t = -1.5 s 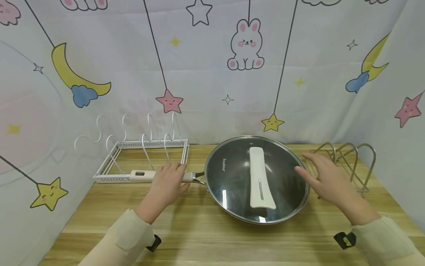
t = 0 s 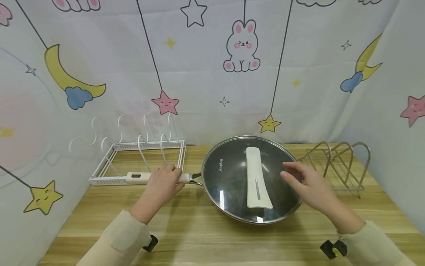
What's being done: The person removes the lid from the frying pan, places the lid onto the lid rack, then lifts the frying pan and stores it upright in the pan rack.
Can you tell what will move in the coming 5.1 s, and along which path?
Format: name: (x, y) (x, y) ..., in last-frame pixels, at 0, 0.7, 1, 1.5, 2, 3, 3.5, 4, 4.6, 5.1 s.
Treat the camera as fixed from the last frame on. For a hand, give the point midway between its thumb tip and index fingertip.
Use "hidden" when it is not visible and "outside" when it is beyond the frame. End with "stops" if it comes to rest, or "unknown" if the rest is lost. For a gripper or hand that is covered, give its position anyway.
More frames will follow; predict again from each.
right hand: (278, 168) (268, 173) (266, 174) (258, 180) (255, 176) (250, 173) stops

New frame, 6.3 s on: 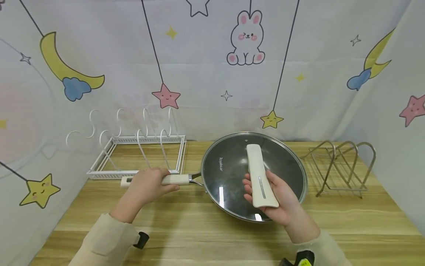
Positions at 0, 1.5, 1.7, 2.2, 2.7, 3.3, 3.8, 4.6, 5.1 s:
glass lid with white handle: (254, 177) (254, 176) (254, 176) (254, 176) (257, 173) (259, 172) (262, 171) (266, 170) (272, 170)
left hand: (171, 183) (167, 182) (167, 182) (166, 186) (163, 186) stops
right hand: (252, 172) (251, 171) (251, 171) (251, 170) (254, 169) (256, 168) (259, 168) (264, 170) (268, 169)

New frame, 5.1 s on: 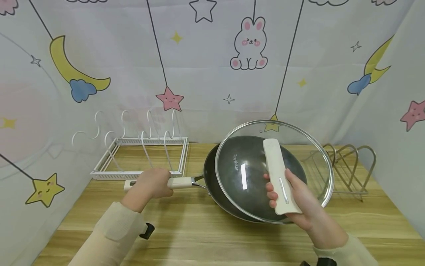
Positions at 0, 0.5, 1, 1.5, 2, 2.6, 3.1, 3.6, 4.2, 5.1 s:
glass lid with white handle: (274, 171) (276, 171) (280, 171) (283, 170) (288, 168) (295, 167) (301, 166) (310, 165) (316, 161) (326, 158)
left hand: (165, 189) (167, 188) (168, 188) (168, 188) (168, 188) (168, 188) (167, 188) (167, 188) (167, 188) (173, 185)
right hand: (270, 171) (272, 171) (276, 171) (278, 171) (282, 170) (288, 169) (294, 170) (300, 168) (305, 164) (312, 161)

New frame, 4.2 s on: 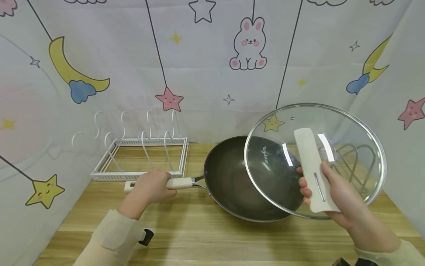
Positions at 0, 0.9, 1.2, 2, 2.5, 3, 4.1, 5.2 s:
glass lid with white handle: (315, 160) (325, 157) (328, 157) (333, 156) (339, 155) (343, 153) (352, 154) (362, 152)
left hand: (167, 189) (174, 186) (179, 180) (192, 172) (197, 169) (206, 170) (221, 171) (227, 171)
right hand: (305, 164) (312, 161) (313, 161) (317, 161) (321, 160) (325, 160) (332, 159) (343, 159)

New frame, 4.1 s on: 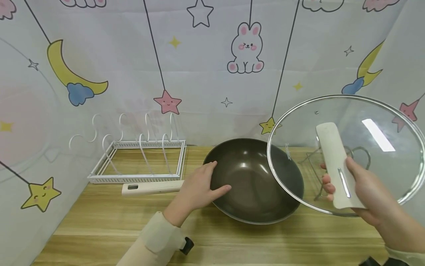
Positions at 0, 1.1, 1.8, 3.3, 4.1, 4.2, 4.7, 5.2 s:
glass lid with white handle: (347, 155) (357, 154) (365, 153) (383, 153) (388, 152) (388, 152) (393, 151) (397, 150)
left hand: (219, 173) (225, 173) (232, 173) unknown
right hand: (328, 160) (338, 161) (346, 160) (363, 161) (373, 162) (374, 162) (380, 161) (384, 161)

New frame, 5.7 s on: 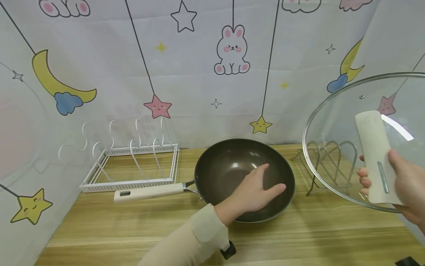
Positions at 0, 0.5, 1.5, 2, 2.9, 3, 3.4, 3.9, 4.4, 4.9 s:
glass lid with white handle: (379, 143) (382, 143) (389, 141) (391, 141) (398, 141) (399, 141) (401, 142) (404, 142) (411, 143) (416, 145)
left hand: (271, 172) (274, 172) (288, 174) (296, 173) (305, 171) unknown
right hand: (369, 153) (373, 154) (381, 151) (382, 152) (391, 154) (392, 155) (394, 156) (397, 156) (404, 158) (410, 159)

